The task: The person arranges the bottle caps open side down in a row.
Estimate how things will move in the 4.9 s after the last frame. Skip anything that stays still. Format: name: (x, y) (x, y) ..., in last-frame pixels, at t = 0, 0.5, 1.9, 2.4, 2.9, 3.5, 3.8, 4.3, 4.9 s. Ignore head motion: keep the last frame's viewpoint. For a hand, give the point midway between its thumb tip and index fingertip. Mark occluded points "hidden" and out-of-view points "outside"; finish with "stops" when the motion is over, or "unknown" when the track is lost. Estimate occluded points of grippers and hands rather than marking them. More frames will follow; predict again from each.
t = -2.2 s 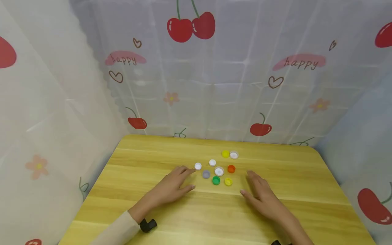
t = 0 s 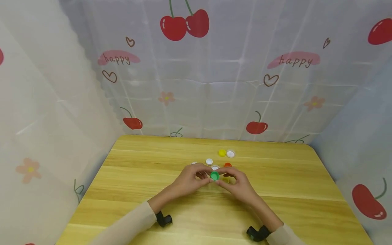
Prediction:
green bottle cap: (214, 176) (215, 174) (214, 177) (212, 175) (211, 179) (213, 178) (213, 177) (212, 178) (204, 185)
left hand: (216, 177) (215, 175) (212, 177) (210, 177) (210, 181) (212, 180) (212, 180) (212, 180) (204, 187)
right hand: (217, 177) (218, 175) (218, 178) (217, 177) (217, 180) (216, 179) (215, 179) (215, 179) (206, 188)

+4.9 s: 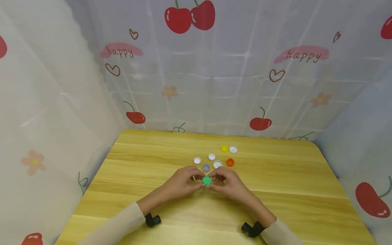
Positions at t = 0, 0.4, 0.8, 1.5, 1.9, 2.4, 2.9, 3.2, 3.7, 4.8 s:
green bottle cap: (207, 180) (187, 181) (172, 181) (165, 182) stops
white bottle cap with printed top: (197, 160) (197, 160) (197, 160) (197, 160) (197, 160) (197, 160) (197, 161) (197, 161) (197, 160) (207, 166)
left hand: (206, 183) (189, 184) (174, 185) (167, 185) (168, 185) (181, 168) (196, 161) (198, 163) (198, 162) (206, 168)
right hand: (209, 183) (190, 185) (174, 185) (168, 185) (169, 184) (185, 167) (199, 162) (199, 164) (199, 163) (210, 169)

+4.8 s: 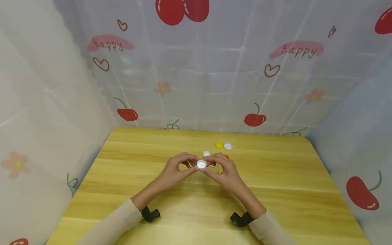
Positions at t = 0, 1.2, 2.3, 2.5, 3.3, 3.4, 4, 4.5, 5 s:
white bottle cap with printed top: (202, 164) (205, 171) (203, 167) (204, 169) (204, 173) (204, 174) (203, 173) (194, 177) (179, 178)
left hand: (201, 166) (203, 170) (202, 169) (202, 172) (203, 175) (203, 176) (203, 176) (194, 179) (179, 179)
right hand: (205, 167) (208, 173) (211, 170) (210, 172) (208, 176) (208, 176) (205, 176) (197, 179) (181, 180)

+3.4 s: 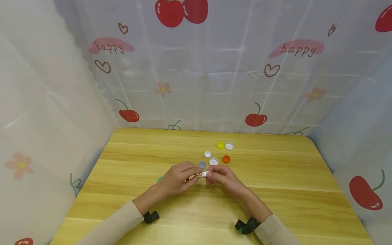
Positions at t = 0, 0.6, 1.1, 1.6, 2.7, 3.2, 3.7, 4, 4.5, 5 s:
white bottle cap with printed top: (205, 174) (203, 174) (195, 177) (180, 178) (174, 184) (174, 184) (174, 184) (174, 184) (174, 184) hidden
gray-blue bottle cap: (202, 165) (202, 165) (202, 165) (202, 165) (202, 165) (202, 165) (202, 166) (203, 166) (206, 165) (210, 171)
left hand: (203, 176) (204, 176) (195, 179) (180, 180) (182, 182) (200, 167) (203, 168) (204, 167) (207, 167) (211, 172)
right hand: (208, 176) (205, 176) (198, 179) (182, 181) (184, 178) (207, 165) (205, 167) (205, 167) (208, 166) (214, 172)

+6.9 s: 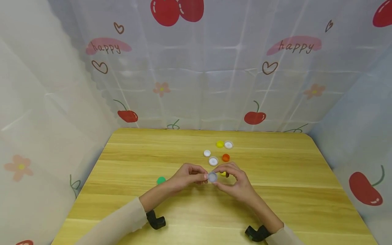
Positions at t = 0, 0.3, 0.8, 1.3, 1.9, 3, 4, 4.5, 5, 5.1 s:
gray-blue bottle cap: (213, 177) (211, 177) (210, 180) (213, 177) (210, 175) (185, 182) (189, 184) stops
left hand: (210, 177) (209, 178) (208, 181) (210, 179) (210, 177) (187, 184) (194, 182) (213, 180) (222, 174) (223, 174)
right hand: (216, 178) (214, 178) (215, 181) (216, 178) (214, 177) (188, 184) (193, 182) (219, 173) (225, 175) (225, 175)

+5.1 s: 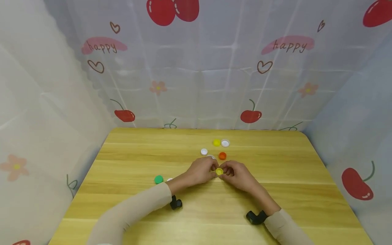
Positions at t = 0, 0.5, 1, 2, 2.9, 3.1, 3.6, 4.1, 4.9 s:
yellow bottle cap: (219, 171) (218, 172) (215, 167) (212, 165) (208, 168) (208, 168) (205, 163) (206, 170) (208, 169)
left hand: (219, 172) (219, 173) (215, 168) (209, 167) (206, 169) (206, 169) (202, 166) (204, 172) (207, 172)
right hand: (221, 173) (220, 173) (218, 169) (215, 167) (211, 169) (212, 169) (213, 165) (211, 171) (211, 171)

